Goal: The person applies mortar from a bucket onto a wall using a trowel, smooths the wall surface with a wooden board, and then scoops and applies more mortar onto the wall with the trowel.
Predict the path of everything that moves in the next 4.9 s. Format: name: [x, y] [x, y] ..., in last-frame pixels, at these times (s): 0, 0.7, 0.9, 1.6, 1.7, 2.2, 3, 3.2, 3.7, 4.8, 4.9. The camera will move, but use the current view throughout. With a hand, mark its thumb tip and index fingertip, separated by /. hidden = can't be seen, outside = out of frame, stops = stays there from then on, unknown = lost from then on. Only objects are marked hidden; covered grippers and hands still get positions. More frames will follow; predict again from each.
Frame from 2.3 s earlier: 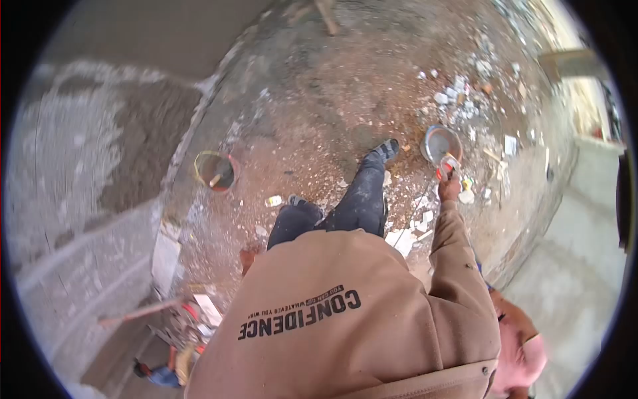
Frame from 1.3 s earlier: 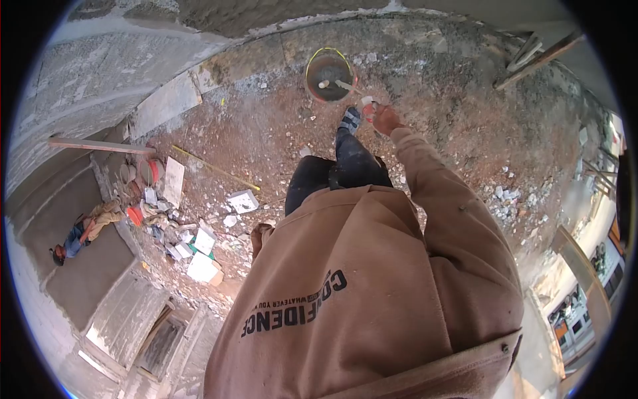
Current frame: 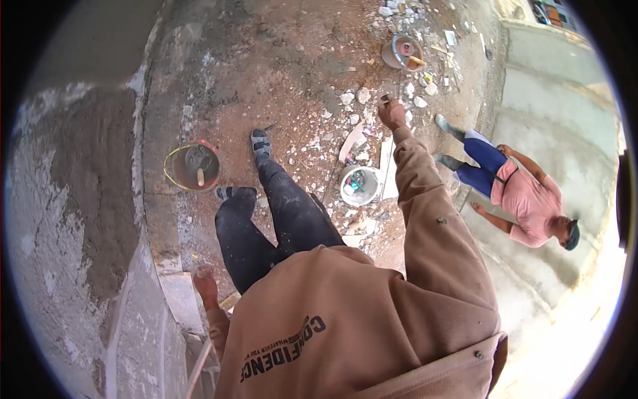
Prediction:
mortar bucket with yellow handle: [193, 167] [193, 167] [193, 167] [200, 159] [199, 158] [170, 181] [154, 324] [178, 347] [235, 369] [208, 337] [211, 333]
trowel with wooden handle: [199, 172] [196, 173] [198, 173] [199, 141] [196, 149] [188, 160] [120, 288] [173, 261] [244, 349] [211, 321] [193, 310]
left hand: [208, 270]/[208, 266] [186, 192]/[183, 198] [189, 184]/[186, 186] [192, 168]/[190, 165] [191, 168]/[188, 165] [171, 202]/[164, 194] [172, 349]/[147, 351] [193, 365]/[165, 370] [252, 382]/[231, 385] [227, 355]/[212, 364] [229, 351]/[215, 361]
right hand: [379, 103]/[383, 98] [194, 172]/[197, 173] [194, 174]/[196, 176] [207, 147]/[202, 148] [201, 152]/[196, 150] [188, 171]/[184, 159] [139, 286]/[127, 279] [183, 262]/[171, 251] [252, 358]/[257, 344] [217, 322]/[208, 310] [202, 311]/[193, 299]

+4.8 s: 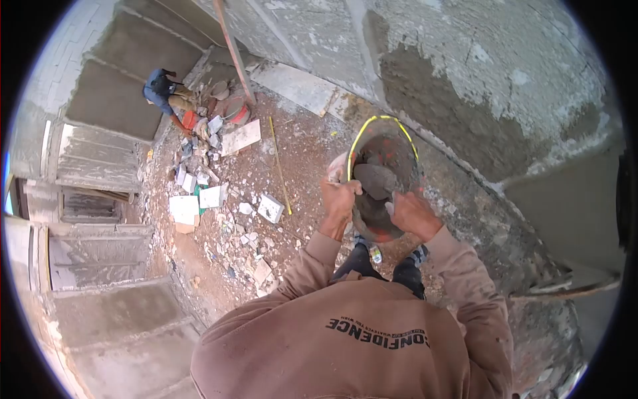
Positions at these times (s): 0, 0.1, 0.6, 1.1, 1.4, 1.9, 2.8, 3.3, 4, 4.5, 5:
mortar bucket with yellow handle: [381, 182] [386, 190] [393, 236] [350, 294] [345, 306] [351, 328] [338, 329] [291, 334] [256, 240] [241, 173] [216, 126]
trowel with wooden handle: [386, 194] [402, 185] [413, 246] [362, 295] [361, 322] [355, 318] [338, 326] [289, 305] [282, 249] [253, 162] [244, 144]
left hand: [356, 184]/[352, 155] [364, 194]/[360, 167] [367, 248]/[352, 220] [330, 305]/[319, 281] [325, 315]/[312, 295] [331, 332]/[321, 312] [313, 339]/[299, 317] [276, 341]/[259, 326] [239, 258]/[226, 239] [221, 189]/[215, 172] [208, 133]/[206, 125]
right hand: [391, 207]/[399, 202] [404, 200]/[412, 196] [416, 248]/[421, 237] [372, 309]/[379, 300] [356, 327]/[372, 329] [368, 330]/[372, 321] [349, 339]/[354, 331] [303, 317]/[304, 309] [281, 263]/[293, 255] [259, 172]/[268, 169] [244, 145]/[253, 146]

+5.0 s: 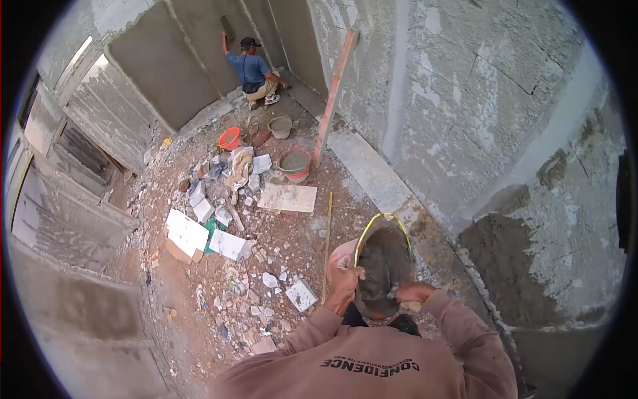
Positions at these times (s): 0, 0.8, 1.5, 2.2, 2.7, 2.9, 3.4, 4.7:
mortar bucket with yellow handle: [379, 266] [432, 204] [459, 215] [430, 180] [420, 175] [425, 180] [448, 224] [455, 194]
trowel with wooden handle: [389, 292] [430, 224] [452, 228] [424, 184] [418, 201] [413, 183] [439, 251] [433, 205]
left hand: [361, 268]/[361, 255] [414, 195]/[423, 177] [444, 189]/[460, 180] [420, 154]/[442, 151] [410, 149]/[432, 145] [413, 155]/[433, 153] [444, 195]/[463, 196] [452, 172]/[464, 173]
right hand: [393, 298]/[399, 299] [425, 237]/[429, 241] [438, 228]/[435, 235] [416, 183]/[412, 191] [406, 194]/[402, 202] [410, 180]/[404, 186] [429, 250]/[427, 257] [424, 212]/[423, 211]

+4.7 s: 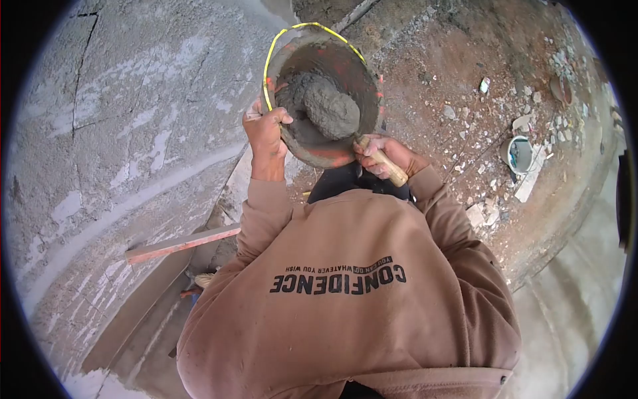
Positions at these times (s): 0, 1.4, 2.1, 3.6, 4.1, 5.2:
mortar bucket with yellow handle: [321, 98] [243, 120] [251, 101] [277, 71] [264, 69] outside
trowel with wooden handle: [351, 135] [267, 51] [290, 118] outside [291, 93] outside
left hand: [285, 113]/[277, 85] [213, 143]/[204, 118] [229, 115]/[221, 118] [244, 91]/[229, 71] [231, 85]/[226, 63] outside
right hand: [369, 152]/[364, 151] [259, 85]/[262, 80] [292, 132]/[290, 131] outside [308, 110]/[306, 101] outside

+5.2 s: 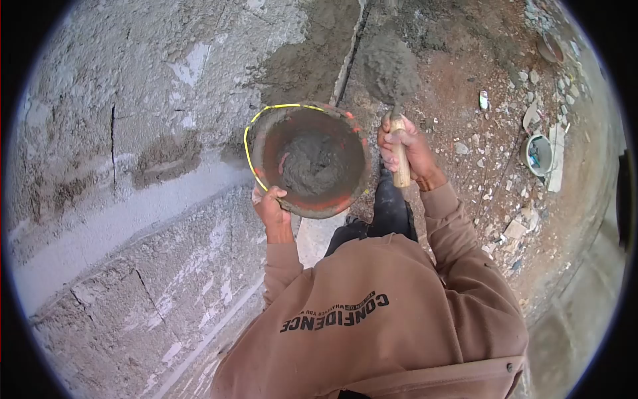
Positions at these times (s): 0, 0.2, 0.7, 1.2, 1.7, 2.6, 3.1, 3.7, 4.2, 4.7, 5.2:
mortar bucket with yellow handle: [310, 161] [304, 177] [307, 214] [345, 256] [379, 262] [332, 178] [353, 195] [492, 156] [554, 102] [431, 37] [333, 42]
trowel with wooden handle: [395, 108] [412, 69] [294, 69] [358, 244] [400, 256] [436, 6] [313, 13] [462, 143] [536, 137] [513, 23] outside
left hand: [281, 192]/[263, 168] [280, 209]/[262, 189] [293, 249]/[268, 235] [334, 286]/[312, 275] [366, 288]/[352, 273] [320, 220]/[288, 212] [347, 235]/[326, 232] [469, 185]/[460, 149] [539, 116]/[542, 110] [411, 57]/[381, 37] [313, 55]/[288, 49]
right hand: [390, 138]/[390, 128] [391, 74]/[396, 73] [281, 96]/[286, 95] [385, 251]/[381, 244] [412, 259]/[408, 259] [418, 15]/[423, 13] [310, 37]/[312, 36] [476, 179]/[469, 169] [540, 144]/[538, 144] [525, 38]/[519, 36] outside

